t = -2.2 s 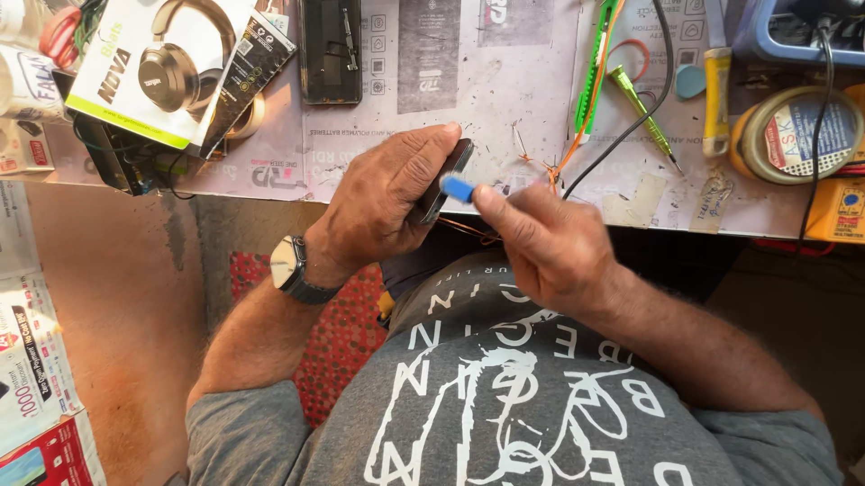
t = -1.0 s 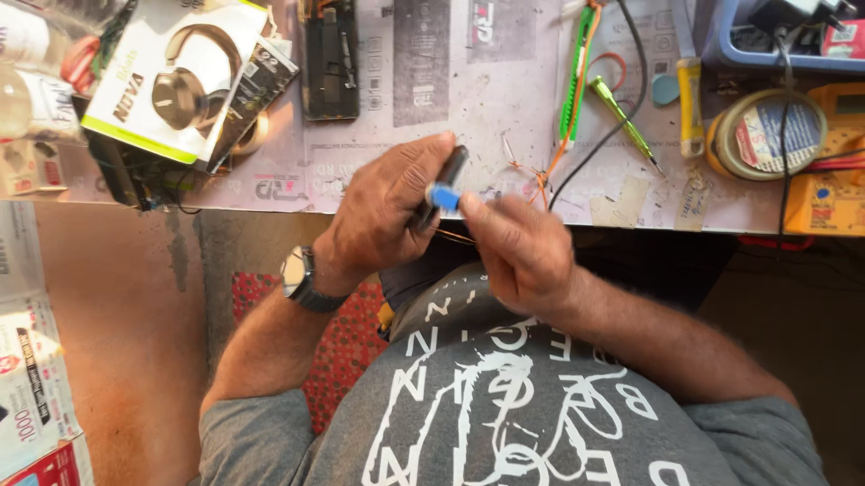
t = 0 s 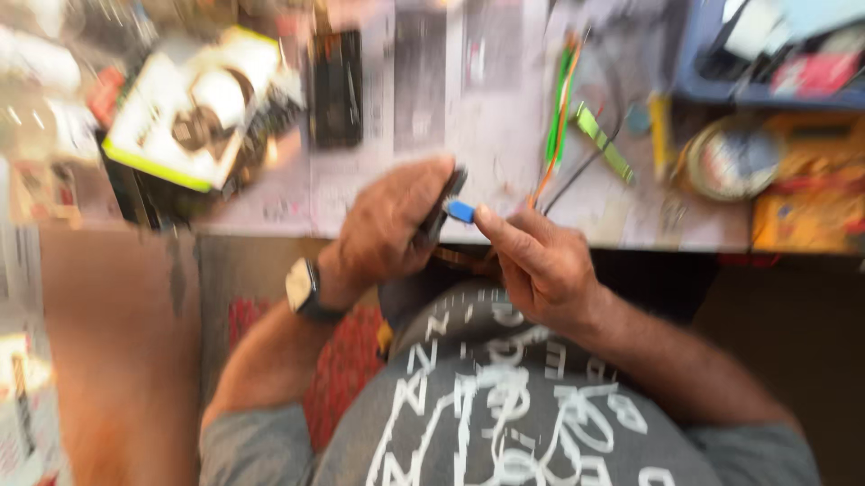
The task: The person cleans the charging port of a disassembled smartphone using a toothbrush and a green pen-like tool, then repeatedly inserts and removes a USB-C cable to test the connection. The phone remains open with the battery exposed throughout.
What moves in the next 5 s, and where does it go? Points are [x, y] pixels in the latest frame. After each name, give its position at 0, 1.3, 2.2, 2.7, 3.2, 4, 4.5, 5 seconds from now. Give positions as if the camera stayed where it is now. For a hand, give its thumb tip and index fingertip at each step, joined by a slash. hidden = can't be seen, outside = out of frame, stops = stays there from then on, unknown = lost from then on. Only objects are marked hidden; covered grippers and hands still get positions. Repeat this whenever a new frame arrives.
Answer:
black opened smartphone: [445, 203] [449, 187] [452, 190] [461, 191] [472, 187] [481, 181] stops
blue toothbrush: [477, 219] [468, 182] [469, 190] [475, 190] [490, 198] [502, 195] stops
left hand: [438, 207]/[449, 163] [450, 192]/[461, 147] [464, 195]/[464, 149] [477, 204]/[472, 151] [479, 193]/[485, 148] [474, 196]/[489, 137] stops
right hand: [496, 238]/[479, 208] [477, 212]/[471, 175] [481, 209]/[471, 185] [487, 214]/[472, 184] [506, 209]/[497, 185] [522, 220]/[507, 192] stops

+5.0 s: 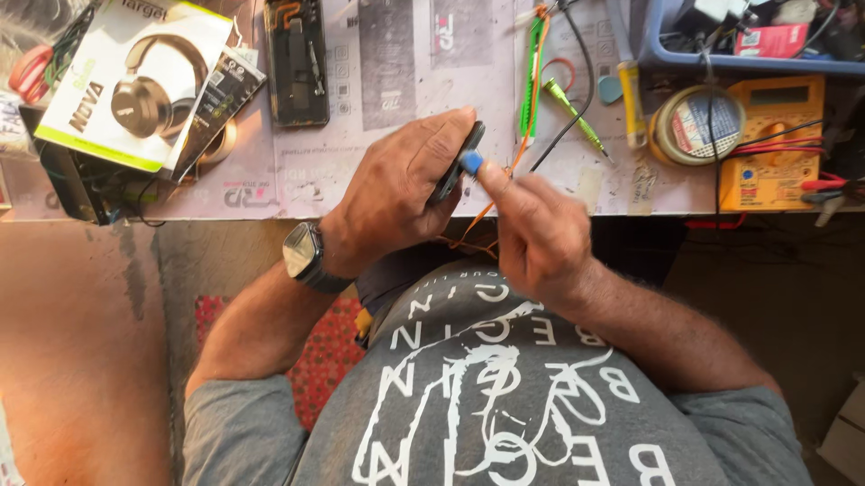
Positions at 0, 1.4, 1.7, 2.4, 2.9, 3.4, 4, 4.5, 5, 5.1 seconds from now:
black opened smartphone: [457, 162] [466, 173] [469, 167] [458, 183] [460, 182] [458, 176] [454, 177] [438, 184] [421, 206] [417, 205]
blue toothbrush: [482, 174] [485, 185] [484, 182] [517, 185] [480, 181] [484, 173] [480, 170] [539, 153] [533, 145] [523, 143]
left hand: [455, 179]/[465, 115] [463, 182]/[474, 127] [461, 177]/[473, 123] [458, 182]/[470, 131] [468, 188]/[470, 134] [465, 180]/[467, 128] [466, 185]/[471, 133] [444, 186]/[454, 139] [430, 205]/[436, 156] [426, 201]/[432, 154]
right hand: [503, 195]/[487, 162] [503, 197]/[490, 171] [500, 193]/[491, 171] [518, 204]/[524, 176] [482, 197]/[482, 172] [487, 192]/[485, 169] [490, 192]/[486, 166] [534, 177]/[543, 147] [517, 154]/[528, 111] [508, 153]/[518, 111]

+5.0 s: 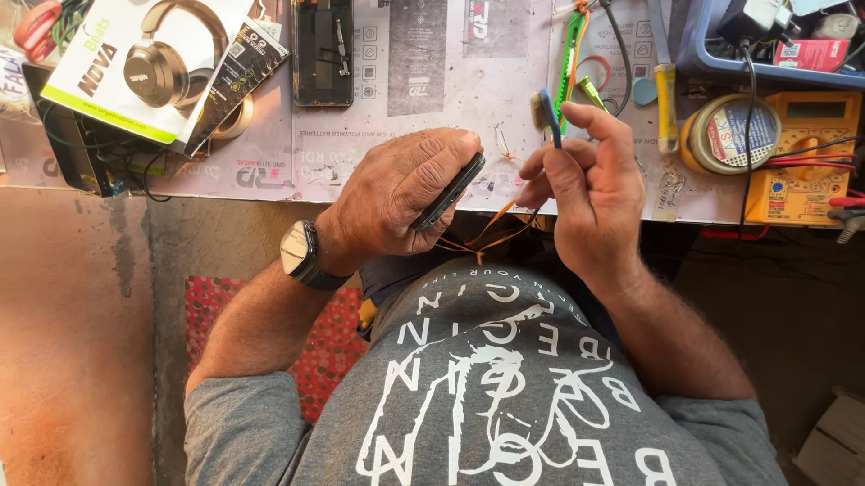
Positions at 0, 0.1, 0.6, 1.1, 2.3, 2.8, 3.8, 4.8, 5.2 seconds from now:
black opened smartphone: [449, 192] [444, 191] [425, 180] [403, 178] [435, 185] [441, 192] [432, 184] [432, 207] [424, 204]
blue toothbrush: [557, 138] [546, 135] [489, 57] [475, 60] stops
thin orange wire with bare metal tip: [511, 201] [511, 201] [511, 201] [511, 201] [524, 208] [500, 201] [524, 197] [514, 206] [496, 215]
left hand: [456, 191]/[472, 140] [451, 187]/[468, 137] [436, 175]/[443, 131] [421, 167]/[423, 125] [437, 188]/[454, 135] [451, 198]/[466, 148] [466, 193]/[471, 149] [448, 237]/[482, 193] [442, 242]/[474, 206]
right hand: [550, 144]/[565, 101] [540, 143]/[554, 99] [466, 49]/[473, 19] [511, 51]/[535, 44] [493, 201]/[492, 190] [474, 195]/[486, 184] [478, 198]/[504, 178] [486, 201]/[504, 180] [483, 214]/[497, 193]

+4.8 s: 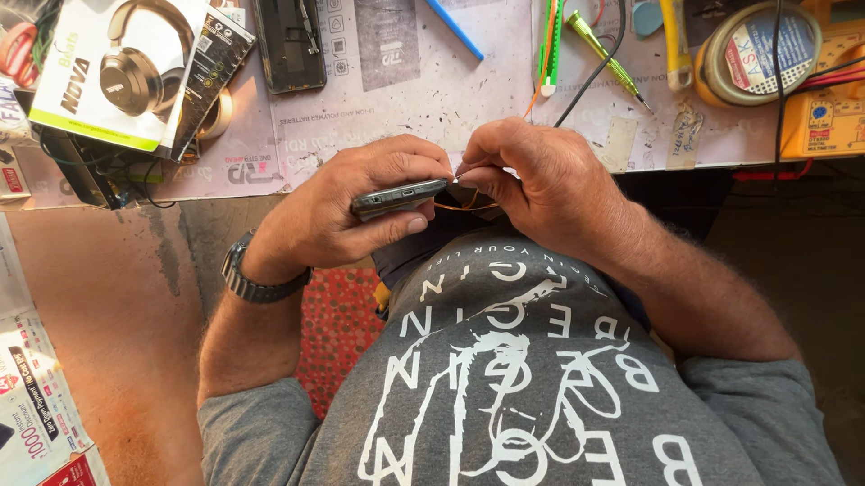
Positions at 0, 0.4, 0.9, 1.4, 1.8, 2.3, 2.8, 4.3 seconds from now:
black opened smartphone: [400, 197] [390, 195] [395, 193] [378, 189] [393, 168] [429, 155] [425, 153] [414, 147]
thin orange wire with bare metal tip: [489, 184] [471, 196] [470, 200] [475, 184] [485, 172] [499, 144] [492, 134] [489, 116]
left hand: [424, 226]/[450, 175] [415, 233]/[446, 190] [408, 235]/[445, 193] [388, 214]/[436, 181] [412, 191]/[444, 154] [430, 168]/[446, 93] [446, 169]/[441, 95] [433, 163]/[434, 100]
right hand: [462, 181]/[476, 155] [460, 195]/[469, 171] [458, 204]/[463, 171] [468, 183]/[463, 151] [482, 157]/[478, 143] [468, 147]/[470, 132] [462, 145]/[472, 120] [458, 125]/[462, 104]

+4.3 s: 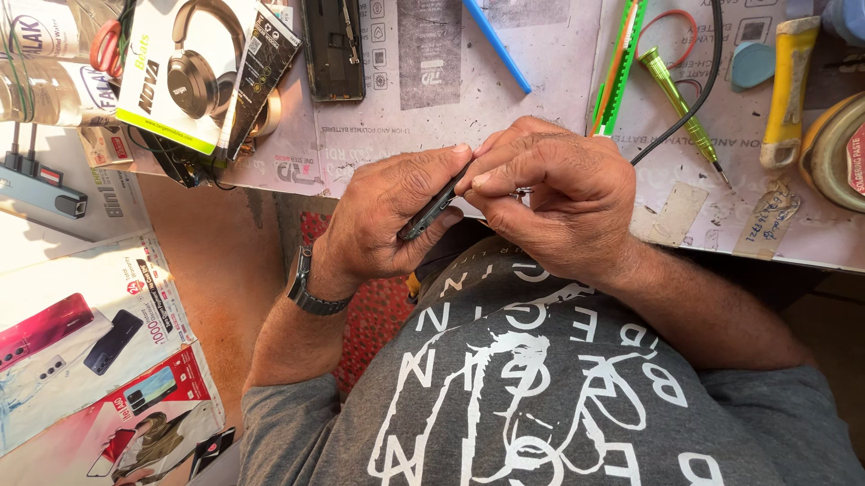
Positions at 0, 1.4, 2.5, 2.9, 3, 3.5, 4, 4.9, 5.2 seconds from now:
black opened smartphone: [435, 204] [441, 202] [443, 204] [427, 214] [429, 217] [425, 219] [430, 213] [416, 200] [404, 207]
green utility knife: [618, 68] [618, 68] [618, 68] [618, 68] [618, 68] [618, 68] [618, 68] [587, 48] [568, 207]
thin orange wire with bare metal tip: [519, 196] [522, 209] [521, 212] [594, 162] [571, 207] stops
left hand: [458, 217]/[462, 155] [467, 217]/[468, 152] [468, 217]/[472, 162] [446, 222]/[459, 171] [447, 224]/[460, 174] [446, 228]/[457, 182] [451, 225]/[461, 180] [438, 219]/[457, 174] [428, 231]/[451, 192]
right hand: [481, 199]/[483, 187] [477, 206]/[486, 199] [481, 210]/[490, 205] [593, 111]/[601, 97] [616, 83]/[639, 57] [692, 59]/[665, 43] outside [564, 78]/[593, 14] [568, 235]/[560, 166]

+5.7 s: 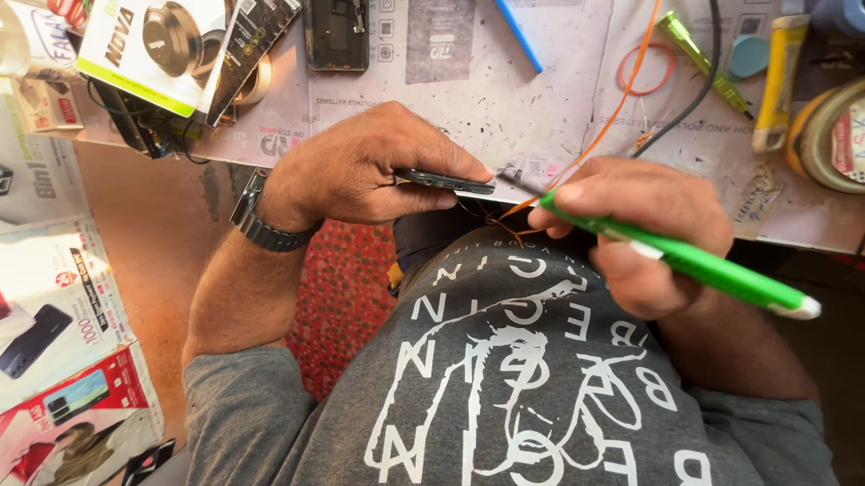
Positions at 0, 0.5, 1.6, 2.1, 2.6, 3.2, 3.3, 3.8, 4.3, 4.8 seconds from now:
black opened smartphone: [445, 181] [445, 171] [465, 188] [465, 196] [464, 200] [452, 225] [450, 228] [451, 229] [453, 221] [449, 212]
green utility knife: [662, 250] [618, 229] [635, 248] [636, 280] [621, 303] [593, 331] [593, 335] [625, 308] [628, 291] [604, 306]
left hand: [450, 209]/[489, 179] [454, 201]/[488, 176] [467, 212]/[502, 180] [470, 220]/[503, 194] [473, 225]/[504, 199] [466, 251]/[499, 220] [464, 253]/[496, 222] [464, 252]/[497, 222] [463, 245]/[498, 218] [464, 236]/[492, 213]
right hand: [603, 242]/[584, 193] [526, 211]/[531, 189] [513, 217]/[538, 200] [510, 234]/[535, 222] [506, 243]/[525, 234] [504, 283]/[508, 273] [505, 286]/[508, 275] [513, 280]/[524, 259] [502, 258]/[526, 247] [505, 256]/[516, 245]

